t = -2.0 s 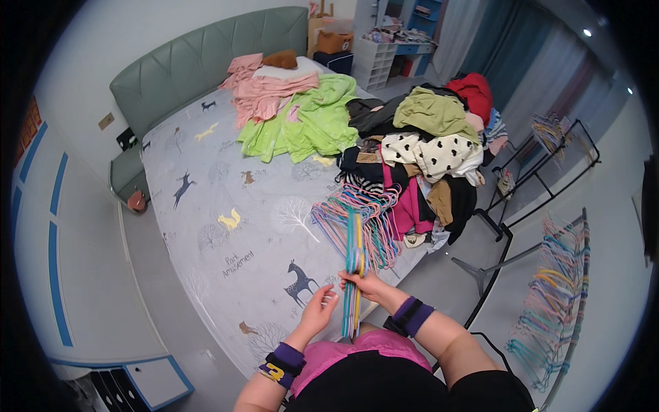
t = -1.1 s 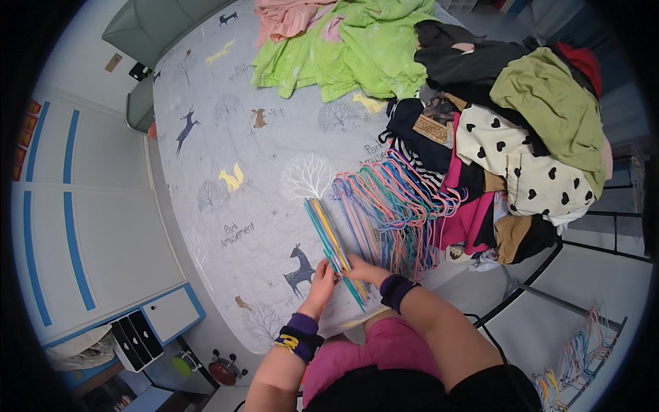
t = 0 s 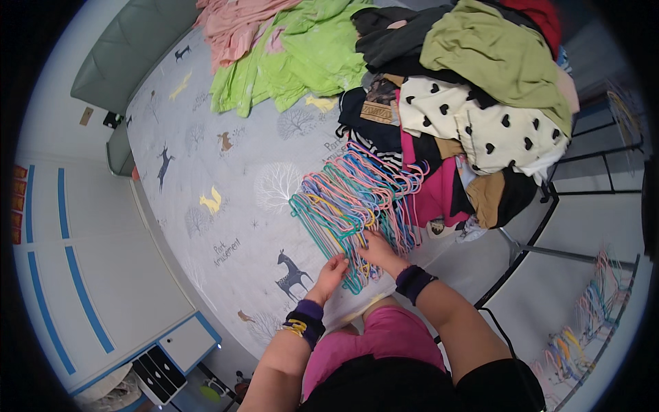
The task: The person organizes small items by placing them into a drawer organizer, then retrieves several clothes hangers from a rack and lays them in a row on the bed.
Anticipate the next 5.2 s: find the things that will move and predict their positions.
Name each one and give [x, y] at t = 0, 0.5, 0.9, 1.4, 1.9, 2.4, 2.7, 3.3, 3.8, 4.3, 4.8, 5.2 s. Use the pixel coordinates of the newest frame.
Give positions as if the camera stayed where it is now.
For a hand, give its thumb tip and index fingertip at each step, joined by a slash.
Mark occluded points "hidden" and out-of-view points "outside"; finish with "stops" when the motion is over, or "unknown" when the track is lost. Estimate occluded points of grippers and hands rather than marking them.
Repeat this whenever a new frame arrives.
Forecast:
bunch of teal and mint hangers: outside outside outside outside outside [550, 404] [553, 401] [554, 403] outside [523, 406] [457, 388] [347, 349]
left hand: [347, 257]/[345, 253] [339, 291]/[344, 281] [378, 296]/[386, 287] [489, 360]/[503, 350] [513, 381]/[544, 371] [521, 373]/[552, 359] [523, 363]/[551, 352] [523, 354]/[549, 349] [522, 363]/[550, 362] [472, 352]/[506, 345] [393, 346]/[412, 324] [344, 339]/[342, 308]
right hand: [358, 247]/[363, 230] [358, 275]/[360, 262] [387, 293]/[392, 278] [496, 386]/[507, 381] [523, 391]/[526, 384] [542, 376]/[546, 368] [551, 371]/[556, 362] [553, 372]/[558, 365] [550, 381]/[557, 375] [517, 362]/[524, 355] [445, 333]/[451, 319] [344, 304]/[345, 296]

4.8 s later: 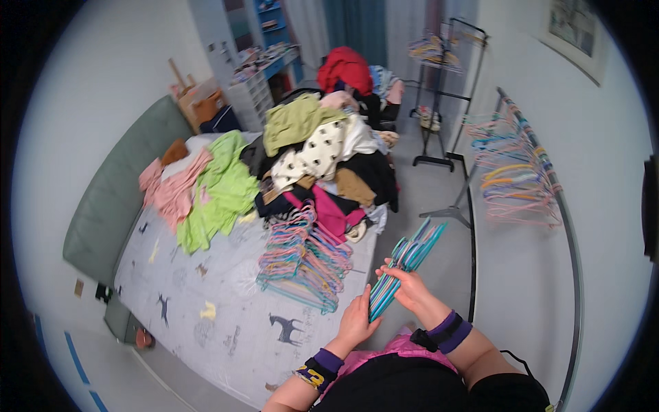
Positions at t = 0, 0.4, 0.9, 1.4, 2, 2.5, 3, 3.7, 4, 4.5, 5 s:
bunch of teal and mint hangers: [404, 267] [318, 301] [295, 323] [283, 309] [279, 289] [285, 281] stops
bunch of yellow, pink and purple hangers: [517, 191] [517, 191] [517, 191] [517, 191] [517, 191] [517, 191] [517, 191] [517, 191] [517, 191] [525, 175] [527, 171]
left hand: [379, 316]/[367, 285] [345, 342]/[325, 319] [304, 341]/[307, 336] [300, 328]/[302, 329] [306, 302]/[309, 310] [312, 317]/[310, 318] [321, 311]/[320, 302] [424, 247]/[427, 235] [471, 224]/[475, 211] [500, 201]/[506, 171] [500, 190]/[505, 156]
right hand: [387, 267]/[386, 259] [315, 304]/[316, 304] [312, 341]/[311, 339] [310, 334]/[311, 332] [324, 315]/[323, 305] [334, 315]/[329, 308] [322, 299]/[318, 293] [483, 219]/[489, 207] [523, 211]/[528, 209] [523, 189]/[524, 185] [519, 175]/[522, 172]

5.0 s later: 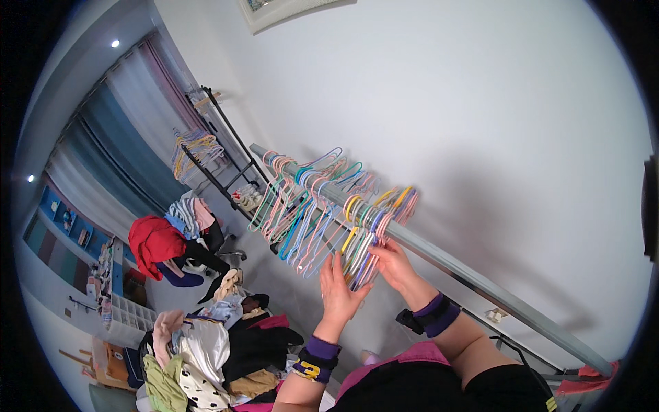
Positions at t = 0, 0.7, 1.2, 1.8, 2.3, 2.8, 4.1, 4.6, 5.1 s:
bunch of yellow, pink and purple hangers: [375, 233] [371, 228] [370, 235] [360, 304] [338, 379] outside outside outside outside
left hand: [368, 284]/[336, 251] [364, 279]/[336, 247] [366, 280]/[336, 251] [368, 339]/[330, 323] [366, 396]/[329, 393] outside outside outside outside
right hand: [371, 247]/[369, 233] [362, 240]/[357, 227] [363, 246]/[353, 230] [352, 315]/[340, 299] [339, 381]/[324, 370] outside outside outside outside

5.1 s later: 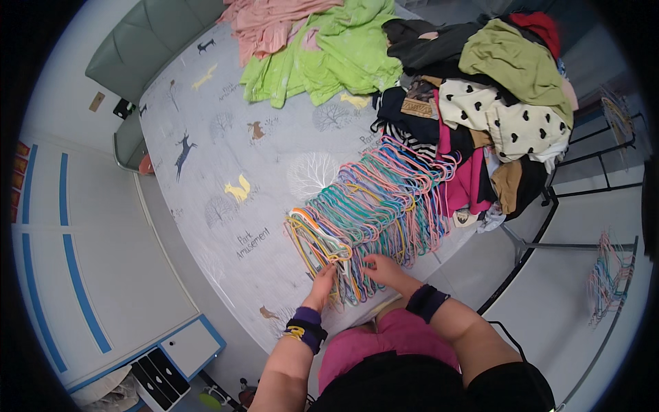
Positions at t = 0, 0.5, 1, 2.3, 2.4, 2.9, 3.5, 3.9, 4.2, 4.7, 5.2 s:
bunch of pink, blue and green hangers: [608, 278] [608, 278] [608, 278] [608, 278] [608, 278] [615, 252] [619, 245] [619, 247] [619, 247] [624, 251] [608, 253]
left hand: [334, 264]/[337, 261] [356, 277]/[360, 269] [442, 268]/[446, 261] [595, 251]/[601, 242] [601, 246]/[607, 236] [611, 222]/[616, 213] [610, 234]/[613, 232] [606, 246]/[615, 236] [605, 248]/[617, 235] [608, 248]/[622, 233] [587, 255]/[601, 230]
right hand: [363, 268]/[366, 257] [380, 264]/[380, 253] [472, 255]/[476, 243] [594, 274]/[595, 281] [595, 271]/[595, 280] [605, 255]/[605, 261] [613, 240]/[612, 243] [613, 244]/[614, 240] [614, 243]/[616, 239] [618, 241]/[619, 237] [596, 244]/[597, 236]

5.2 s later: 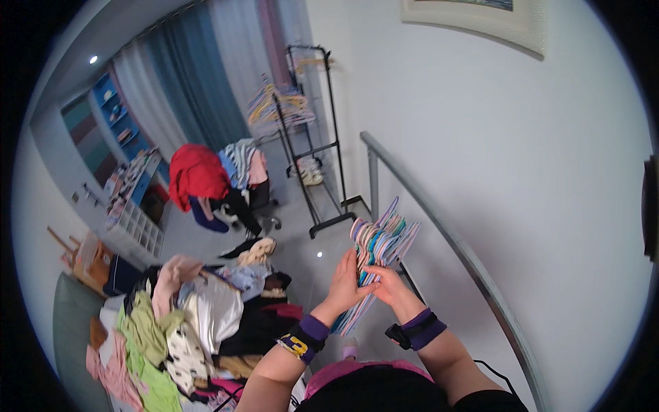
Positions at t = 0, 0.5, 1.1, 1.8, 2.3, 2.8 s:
bunch of pink, blue and green hangers: [373, 263] [346, 352] outside outside outside outside
left hand: [377, 283]/[353, 248] [360, 367]/[325, 345] outside outside outside outside
right hand: [366, 265]/[361, 255] [344, 355]/[336, 347] outside outside outside outside

